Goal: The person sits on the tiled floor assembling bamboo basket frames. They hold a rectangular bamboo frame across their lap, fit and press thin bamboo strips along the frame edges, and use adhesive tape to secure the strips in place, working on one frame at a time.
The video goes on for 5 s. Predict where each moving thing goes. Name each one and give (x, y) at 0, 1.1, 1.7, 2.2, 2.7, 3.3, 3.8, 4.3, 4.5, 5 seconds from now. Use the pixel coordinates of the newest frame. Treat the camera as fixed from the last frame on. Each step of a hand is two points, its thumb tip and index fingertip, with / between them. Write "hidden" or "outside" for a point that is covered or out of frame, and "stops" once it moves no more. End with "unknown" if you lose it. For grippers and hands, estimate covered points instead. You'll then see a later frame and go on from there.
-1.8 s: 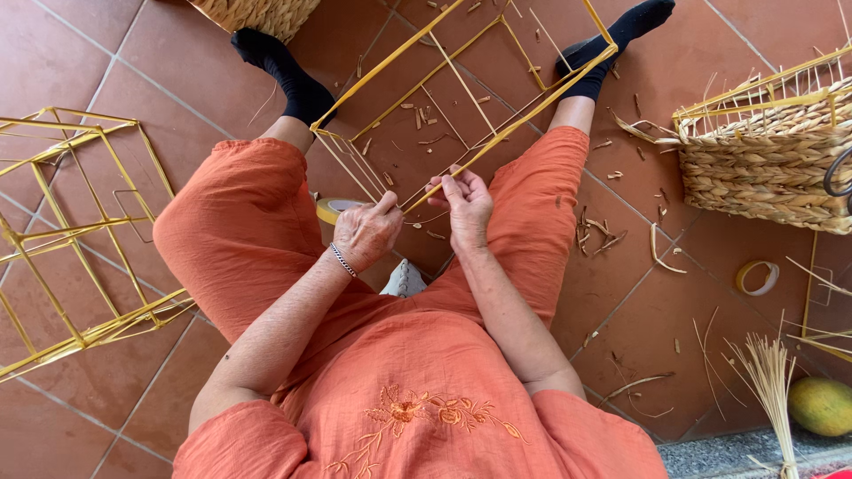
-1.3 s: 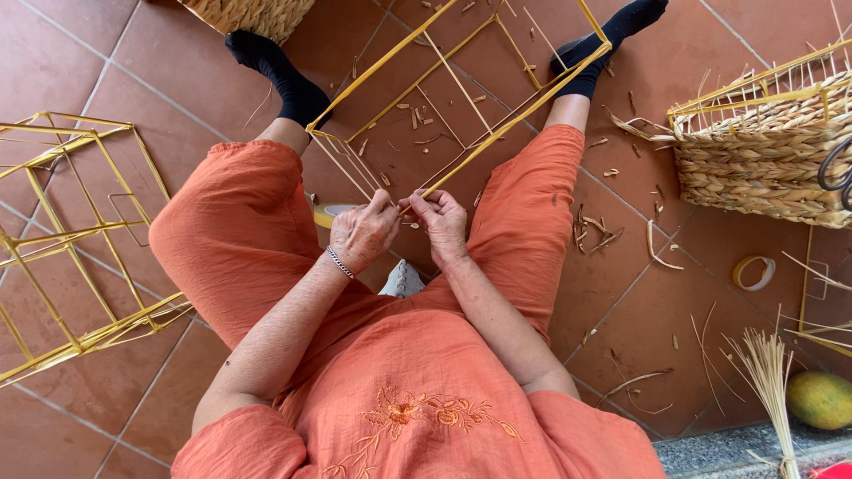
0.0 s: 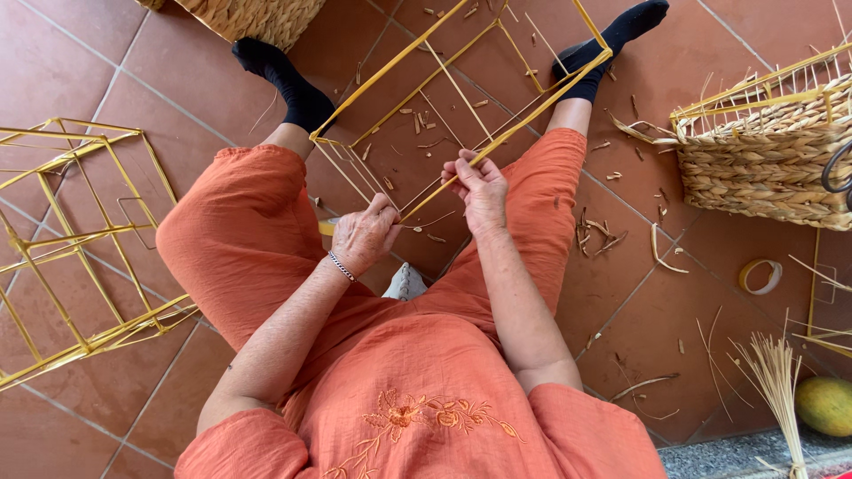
left hand: (399, 227)/(392, 224) (396, 229)/(389, 228) (396, 224)/(389, 220) (394, 229)/(386, 228) (391, 239)/(383, 237) (389, 237)/(381, 234) (396, 228)/(387, 227) (402, 220)/(397, 219) (409, 216)/(399, 217) (424, 215)/(413, 220)
right hand: (458, 161)/(460, 154) (499, 132)/(505, 120) (500, 124)/(502, 119) (531, 104)/(529, 100) (601, 59)/(586, 57) (597, 47)/(584, 58) (546, 95)/(538, 95) (524, 102)/(531, 91) (520, 96)/(540, 77) (401, 54)/(399, 72)

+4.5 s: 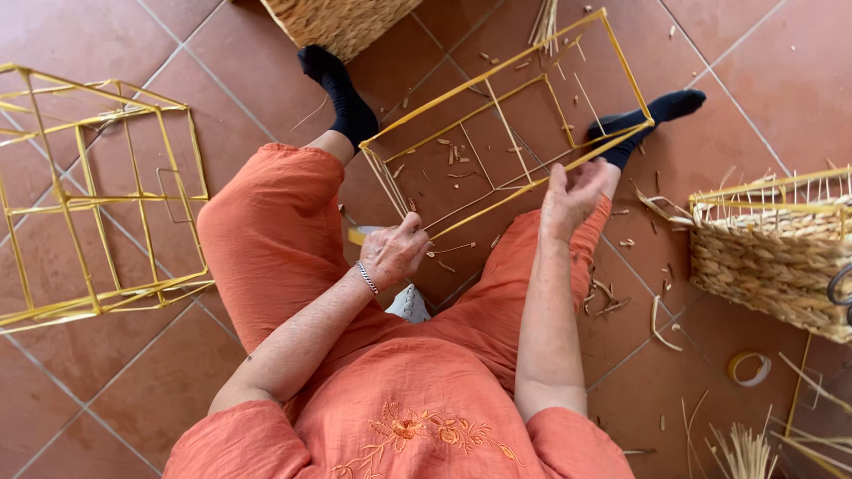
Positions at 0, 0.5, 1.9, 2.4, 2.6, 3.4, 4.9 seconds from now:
left hand: (428, 246)/(418, 246) (442, 249)/(430, 251) (448, 246)/(444, 247) (434, 241)/(426, 238) (437, 240)/(429, 239) (430, 240)/(423, 238) (421, 253)/(415, 252)
right hand: (556, 158)/(578, 145) (455, 96)/(448, 111) (480, 197)/(481, 194) (441, 222)/(448, 218) (528, 176)/(534, 182) (524, 164)/(515, 171) (621, 115)/(617, 121)

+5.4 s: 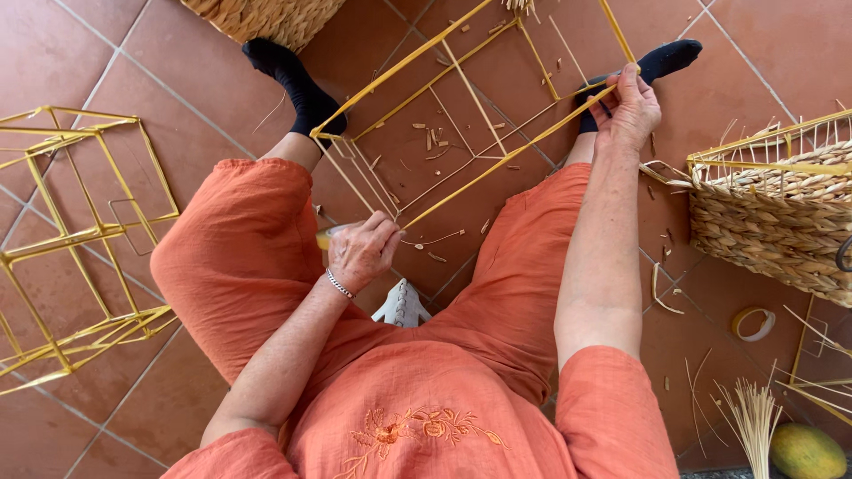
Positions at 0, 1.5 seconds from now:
rectangular yellow basket frame: (466, 98) (485, 69)
left hand: (402, 233)/(391, 235) (407, 208)/(396, 203)
right hand: (633, 53)/(629, 65) (407, 199)/(412, 195)

